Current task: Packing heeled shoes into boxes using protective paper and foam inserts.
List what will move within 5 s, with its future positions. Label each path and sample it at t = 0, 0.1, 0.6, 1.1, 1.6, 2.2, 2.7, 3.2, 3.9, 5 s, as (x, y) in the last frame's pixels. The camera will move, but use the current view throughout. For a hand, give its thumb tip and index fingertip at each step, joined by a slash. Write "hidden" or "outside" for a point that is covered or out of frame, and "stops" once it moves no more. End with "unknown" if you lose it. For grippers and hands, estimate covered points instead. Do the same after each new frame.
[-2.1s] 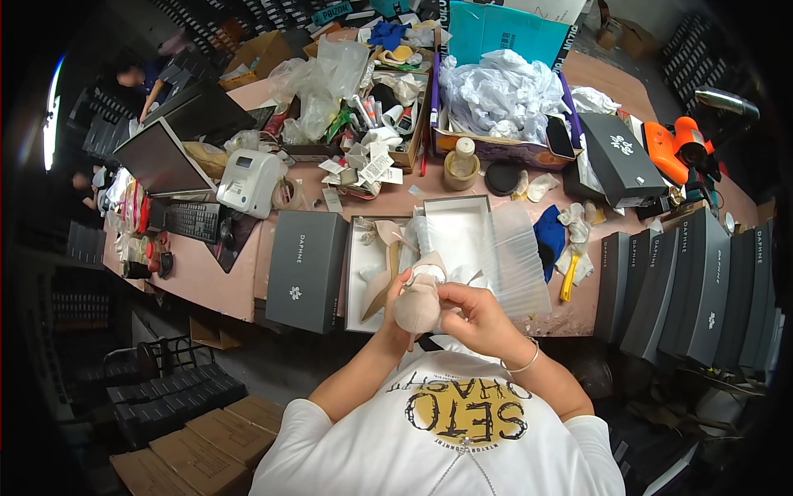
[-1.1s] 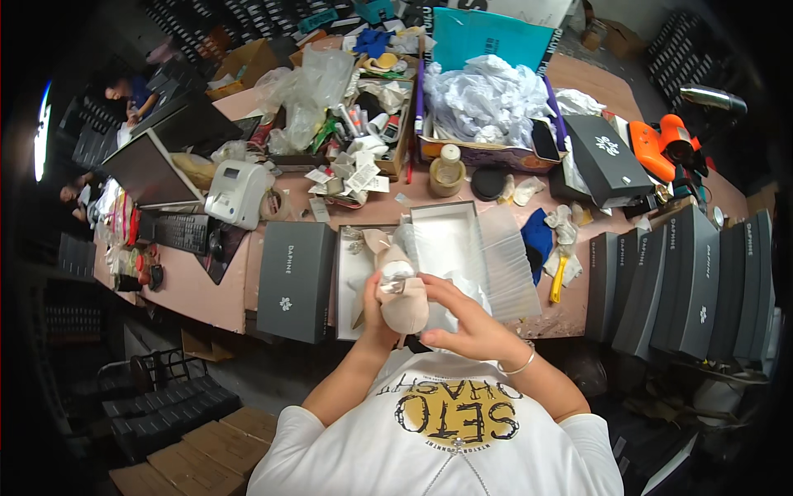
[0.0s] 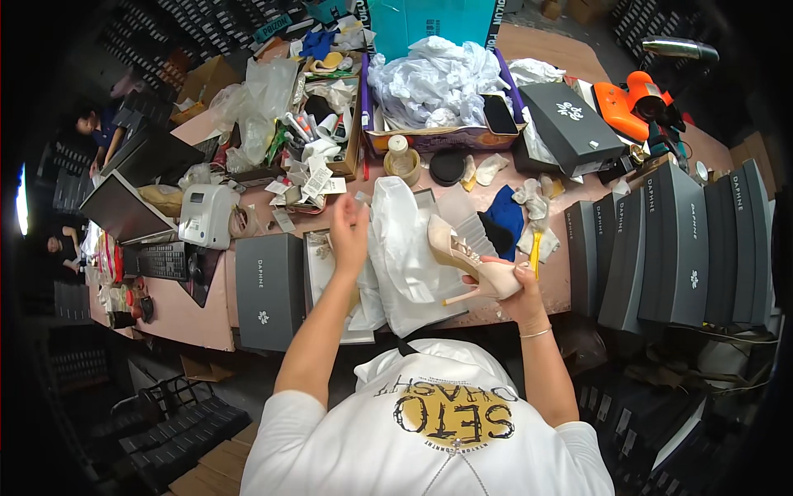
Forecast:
beige high-heeled shoe: (475, 263) (471, 266) (477, 306) (472, 270) (477, 271) (462, 269) (402, 296) hidden hidden hidden
white protective shoe bag: (399, 242) (396, 240) (419, 221) (412, 207) (395, 224) (435, 268) (382, 270) (441, 234) (442, 263) (456, 253)
white protective shoe bag: (367, 300) (367, 300) (367, 300) (367, 300) (367, 300) (367, 300) (367, 300) (367, 300) (382, 271) (398, 261)
ribbed translucent foam sheet: (461, 223) (461, 223) (461, 223) (461, 223) (461, 223) (461, 223) (461, 223) (461, 223) (461, 223) (501, 243)
left hand: (368, 210)/(352, 195) (404, 273)/(392, 243) (411, 226)/(405, 220) (415, 245)/(416, 232) (441, 264)/(438, 256) (472, 341)/(468, 334) (357, 281)/(372, 268) (416, 305)/(408, 259) (423, 298)/(421, 294) (405, 291)/(404, 285)
right hand: (520, 269)/(482, 258) (518, 265)/(478, 259) (565, 321)/(515, 313) (531, 267)/(486, 263) (516, 276)/(483, 258) (440, 276)/(442, 244) (375, 308)/(367, 281) (448, 250)/(437, 241) (443, 288)/(453, 282) (519, 259)/(524, 236)

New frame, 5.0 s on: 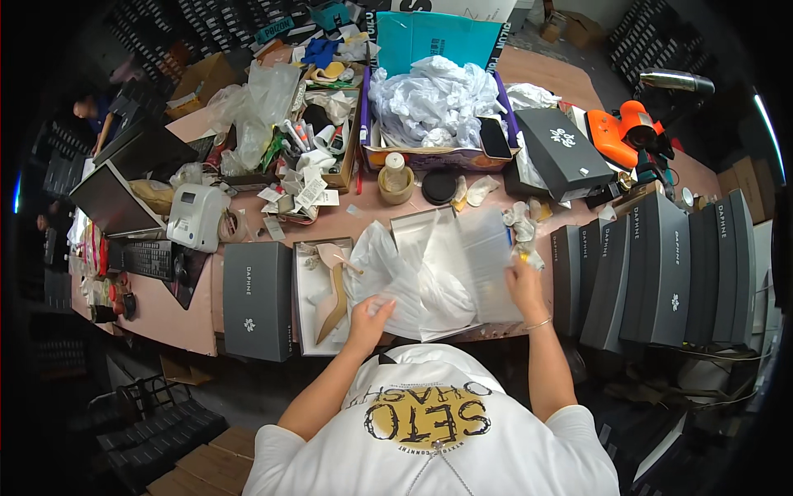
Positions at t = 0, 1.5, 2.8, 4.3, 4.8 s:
beige high-heeled shoe: (336, 290) (331, 284) (445, 333) (437, 291) (445, 295)
white protective shoe bag: (387, 275) (367, 283) (350, 279) (377, 230) (419, 253)
ribbed translucent foam sheet: (488, 263) (464, 256) stops
left hand: (392, 306)/(392, 299) (344, 305)/(332, 297) (395, 297)/(395, 266) (360, 297)/(373, 257) (422, 338)/(445, 303)
right hand: (504, 279)/(510, 257) (423, 291)/(426, 271) (487, 357)/(467, 344) (498, 285)/(463, 282) (449, 299)/(438, 284)

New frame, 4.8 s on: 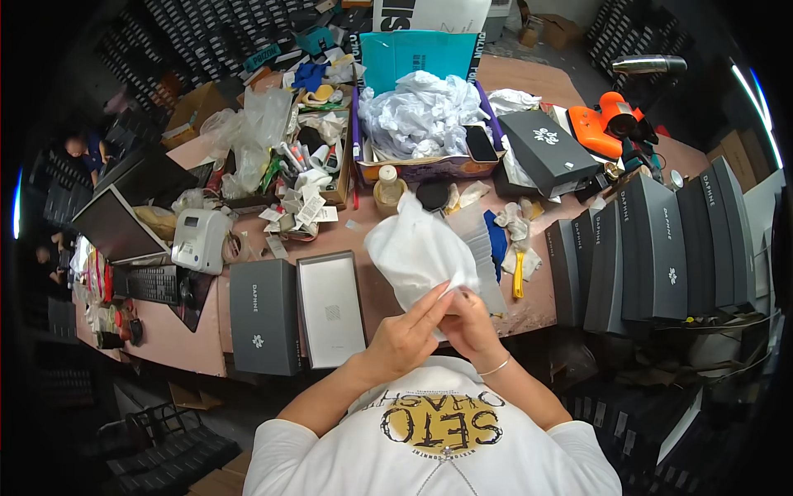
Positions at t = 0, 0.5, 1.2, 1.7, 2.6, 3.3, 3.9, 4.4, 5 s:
beige high-heeled shoe: (450, 290) (458, 293) (415, 311) hidden hidden hidden hidden hidden hidden
white protective shoe bag: (419, 254) (433, 265) (409, 286) (380, 309) (409, 262) (373, 268) (436, 252) (427, 260) (411, 284)
ribbed translucent foam sheet: (481, 258) (481, 258) (481, 258) (481, 258) (481, 258) (481, 258) (481, 258) (469, 252) (418, 286)
gray shoebox base with white interior: (442, 270) (442, 270) (442, 270) (442, 270) (442, 270) (442, 270) (442, 270) (438, 273) (415, 291)
left hand: (427, 333)/(446, 295) (446, 365)/(475, 343) (382, 305)/(376, 288) (383, 319)/(380, 296) unknown
right hand: (451, 295)/(440, 283) (471, 281)/(449, 266) (399, 309)/(386, 289) (383, 350)/(373, 335) (379, 339)/(375, 324) (460, 306)/(433, 295) (437, 300)/(449, 271) (460, 324)/(460, 303) (431, 336)/(428, 315)

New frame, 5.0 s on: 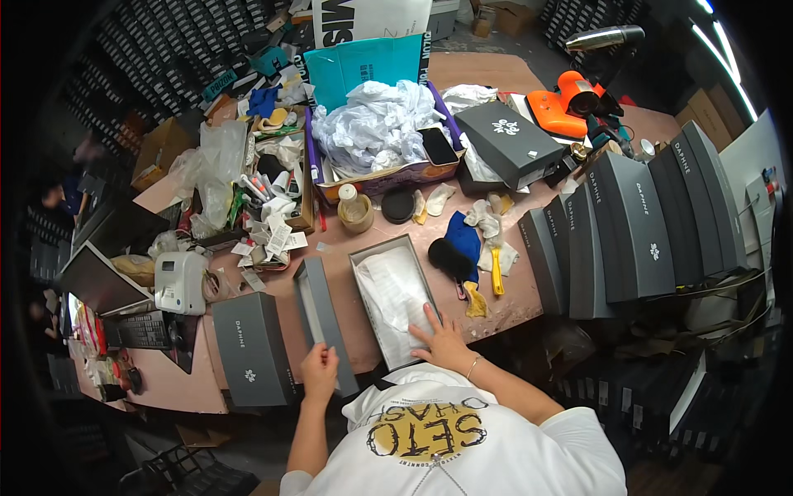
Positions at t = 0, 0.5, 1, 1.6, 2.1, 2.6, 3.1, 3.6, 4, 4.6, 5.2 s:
gray shoebox base with white interior: (396, 304) (385, 307) (378, 307) (398, 304) (629, 240) (628, 226) (628, 226) hidden hidden hidden hidden
gray shoebox lid with large flower logo: (322, 325) (427, 299) (400, 296) (424, 293) (663, 212) (666, 194) stops
gray DAPHNE shoebox lid: (248, 350) (248, 350) (248, 350) (248, 350) (248, 350) (248, 350) (248, 350) (301, 337) (339, 324) (376, 305) (295, 349)
gray shoebox base with white interior: (279, 347) hidden hidden hidden hidden hidden hidden (320, 343) (379, 347) (385, 312) (377, 309)
left hand: (337, 351)/(334, 350) (383, 318)/(371, 300) (363, 303)/(361, 294) (371, 308)/(383, 305) (627, 276)/(608, 238) (500, 264)/(486, 224) (245, 335)/(229, 332) (316, 364)/(316, 354) (319, 350)/(352, 337) (368, 339)/(370, 335) (290, 351)/(263, 335)
right hand: (419, 346)/(414, 326) (440, 290)/(443, 281) (409, 287)/(423, 286) (424, 314)/(436, 275) (692, 302)/(687, 308) (560, 322)/(558, 326) (422, 338)/(422, 330) (366, 333)/(368, 322) (405, 278)/(395, 283) (426, 308)/(430, 309) (383, 339)/(377, 304)

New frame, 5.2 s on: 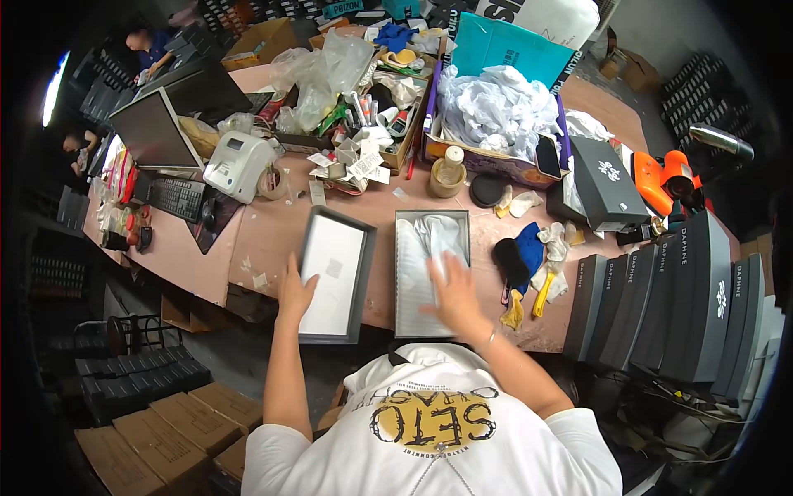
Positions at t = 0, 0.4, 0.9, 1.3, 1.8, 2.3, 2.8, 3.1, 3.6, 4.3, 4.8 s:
white protective shoe bag: (441, 242) (442, 255) (442, 236) (399, 260) (444, 275) (362, 223) (373, 251) stops
black pointed high-heeled shoe: hidden hidden hidden (387, 197) (462, 276) (465, 275) (416, 281) (420, 294) (409, 293) (420, 287) (417, 290)
crumpled white paper stuffing: hidden hidden hidden hidden hidden (452, 267) (411, 265) (410, 276) (407, 283) (417, 275) (452, 245)
left hand: (323, 275)/(303, 248) (434, 318)/(434, 303) (413, 281)/(432, 274) (379, 267)/(395, 254) (329, 238)/(333, 228) (343, 226)/(338, 210) (408, 278)/(431, 281) (420, 331)/(420, 297) (418, 320)/(409, 295) (433, 319)/(408, 289) (432, 317)/(407, 292)
right hand: (420, 304)/(430, 269) (453, 251)/(459, 250) (456, 255)/(459, 247) (454, 314)/(453, 301) (515, 269)/(506, 262) (515, 290)/(510, 281) (463, 282)/(459, 272) (417, 287)/(414, 272) (434, 277)/(439, 264) (427, 281)/(425, 266) (453, 270)/(452, 249)

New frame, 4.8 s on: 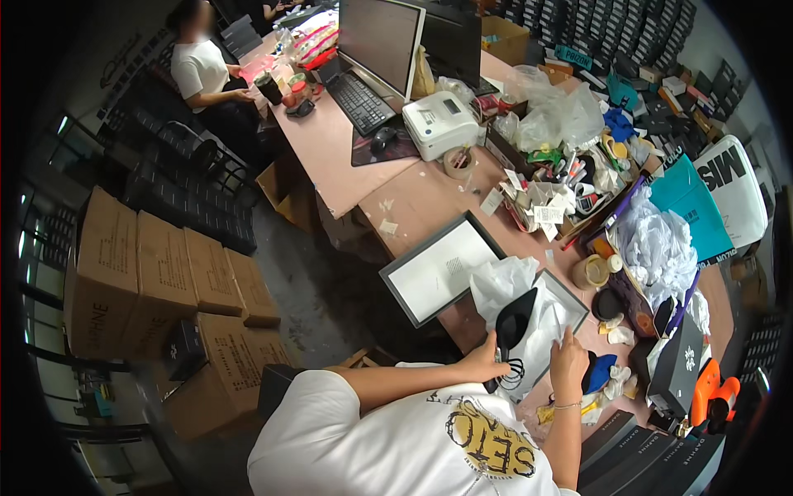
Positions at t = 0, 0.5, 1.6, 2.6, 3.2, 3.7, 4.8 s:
black pointed high-heeled shoe: (508, 337) (528, 341) (511, 333) (500, 336) (510, 334) (503, 336) (496, 339)
white foam toe insert: hidden hidden hidden (540, 339) (517, 322) (507, 324) (498, 324)
left hand: (503, 367)/(498, 333) (531, 366)/(515, 326) (527, 296)/(527, 291) (500, 366)/(509, 333) (504, 360)/(511, 324) (503, 361)/(505, 328) (501, 357)/(495, 334)
right hand: (549, 344)/(561, 329) (529, 313)/(531, 323) (495, 335)/(500, 313) (556, 340)/(554, 331) (515, 353)/(519, 347) (535, 317)/(539, 309) (542, 314)/(553, 300)

